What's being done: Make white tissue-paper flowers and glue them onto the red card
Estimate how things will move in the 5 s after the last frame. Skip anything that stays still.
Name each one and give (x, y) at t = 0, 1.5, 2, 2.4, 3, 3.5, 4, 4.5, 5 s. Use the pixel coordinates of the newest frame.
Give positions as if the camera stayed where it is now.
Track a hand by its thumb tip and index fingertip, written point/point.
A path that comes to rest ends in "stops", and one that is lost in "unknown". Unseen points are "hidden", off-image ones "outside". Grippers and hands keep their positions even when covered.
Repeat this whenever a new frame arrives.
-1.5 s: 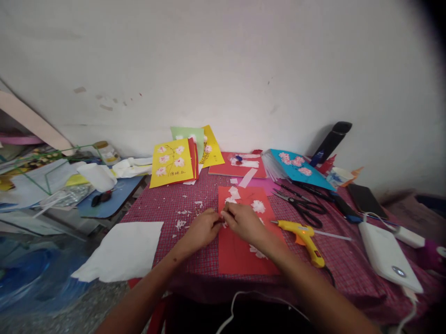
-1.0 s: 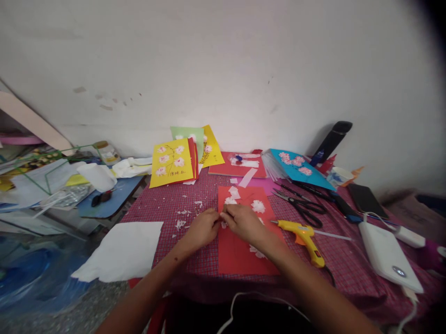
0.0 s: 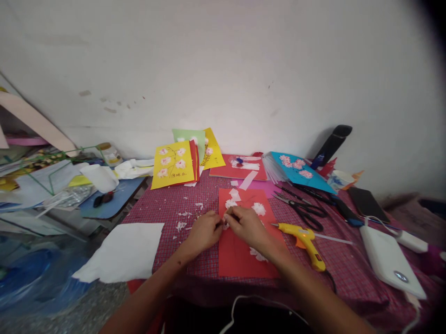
thin wooden stick: (233, 218) (278, 252) (278, 251) (277, 250) (261, 245) (252, 252) (252, 258) (254, 257) (256, 256)
small white tissue-paper square: (236, 198) (236, 198) (236, 198) (239, 193) (230, 217) (228, 223) (224, 226) (224, 233) (234, 260)
left hand: (221, 225)/(222, 228) (235, 197)/(236, 198) (233, 194)/(238, 192) (238, 190)/(242, 189) (229, 219)/(226, 219) (226, 225)/(224, 225) (225, 231)/(221, 233) (227, 236)/(222, 239) (232, 260)/(233, 270)
right hand: (227, 216)/(228, 223) (276, 253)/(270, 252) (276, 253)/(270, 252) (277, 253)/(272, 251) (257, 248)/(252, 241) (249, 254)/(243, 249) (250, 260)/(243, 256) (252, 258)/(246, 255) (259, 258)/(254, 255)

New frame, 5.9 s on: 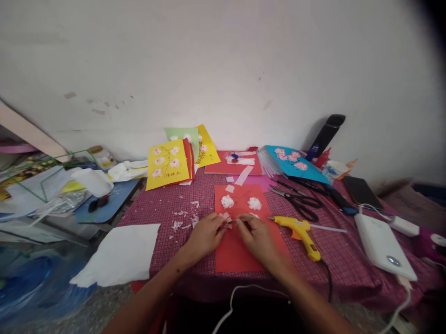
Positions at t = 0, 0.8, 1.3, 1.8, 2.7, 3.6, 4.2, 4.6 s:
thin wooden stick: (242, 221) (243, 220) (248, 222) (276, 243) stops
left hand: (228, 228)/(228, 230) (225, 227)/(224, 230) (225, 229)/(225, 230) (227, 186)/(227, 189) (229, 185)/(226, 185) (225, 183)/(225, 187) (226, 184)/(226, 188) (227, 190)/(234, 190)
right hand: (239, 221)/(235, 221) (239, 222)/(234, 223) (247, 222)/(242, 222) (272, 243)/(267, 239) (269, 240)/(264, 236) stops

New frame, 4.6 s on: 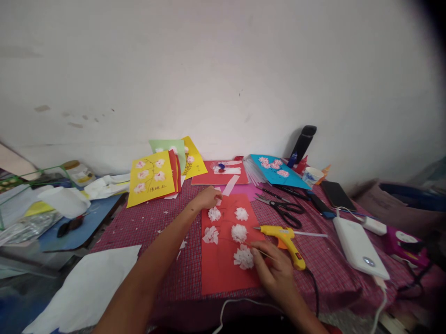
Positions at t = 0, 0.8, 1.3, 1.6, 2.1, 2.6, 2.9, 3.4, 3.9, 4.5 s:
thin wooden stick: (263, 254) (244, 261) (246, 260) (249, 257) (241, 275) (234, 258) (235, 251) (232, 236) (224, 236) (223, 237)
small white tissue-paper square: (218, 199) (214, 233) (219, 240) (220, 244) (216, 286) (213, 273) (213, 262) (210, 239) stops
left hand: (214, 202)/(221, 201) (214, 234)/(210, 231) (218, 240)/(217, 236) (217, 251)/(219, 235) (214, 286)/(221, 280) (211, 274)/(220, 266) (212, 269)/(223, 260) (208, 244)/(211, 238) (205, 237)/(209, 239) (204, 238)/(208, 239)
right hand: (255, 251)/(250, 250) (243, 265)/(236, 258) (242, 263)/(236, 257) (248, 259)/(243, 256) (240, 275)/(236, 273) (226, 263)/(228, 272) (226, 250)/(227, 253) (222, 235)/(221, 239) (215, 237)/(211, 238) (215, 238)/(210, 239)

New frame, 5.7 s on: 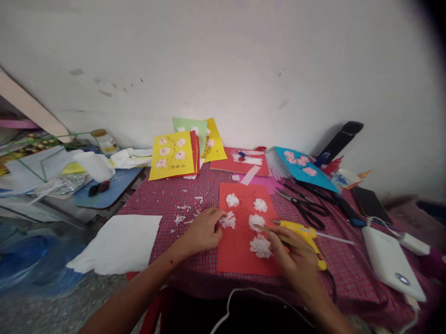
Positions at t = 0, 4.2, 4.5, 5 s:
thin wooden stick: (280, 237) (296, 247) (296, 247) (299, 249)
left hand: (217, 228)/(228, 217) (239, 174)/(238, 171) unknown
right hand: (271, 235)/(265, 231) (286, 242)/(277, 239) stops

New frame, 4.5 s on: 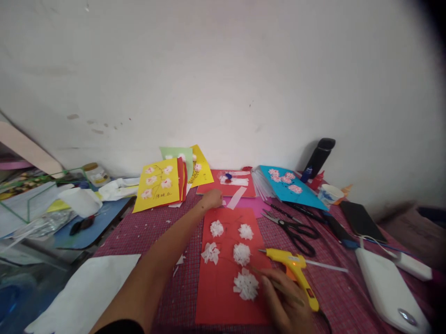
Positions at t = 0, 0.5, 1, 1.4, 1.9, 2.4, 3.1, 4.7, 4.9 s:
thin wooden stick: (277, 286) (281, 287) (275, 272) (253, 256) (255, 247) (238, 224) (235, 227) (233, 233) (242, 242)
small white tissue-paper square: (224, 202) (224, 201) (223, 229) (219, 239) (219, 237) (212, 232) (214, 237) (209, 233) hidden
right hand: (266, 281)/(256, 274) (265, 281)/(259, 275) (264, 268)/(259, 262) (240, 254)/(236, 251) (243, 244)/(241, 242) (226, 229)/(225, 229) (225, 231)/(227, 241) (222, 235)/(225, 244) (229, 240)/(229, 244)

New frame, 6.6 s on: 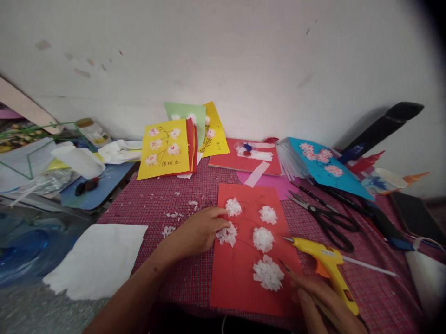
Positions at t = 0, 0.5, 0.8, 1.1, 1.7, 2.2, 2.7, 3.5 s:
thin wooden stick: hidden hidden hidden (314, 303) (298, 310) stops
yellow hot glue gun: (326, 259) (326, 259) (326, 259) (326, 259) (326, 259) (334, 258) (342, 257) (249, 234)
left hand: (214, 228)/(232, 230) (215, 229)/(231, 229) (224, 229)/(232, 229) (226, 228)/(230, 232) (228, 228)/(229, 233) (225, 230)/(229, 233) (227, 235)/(231, 232) (224, 237)/(230, 232)

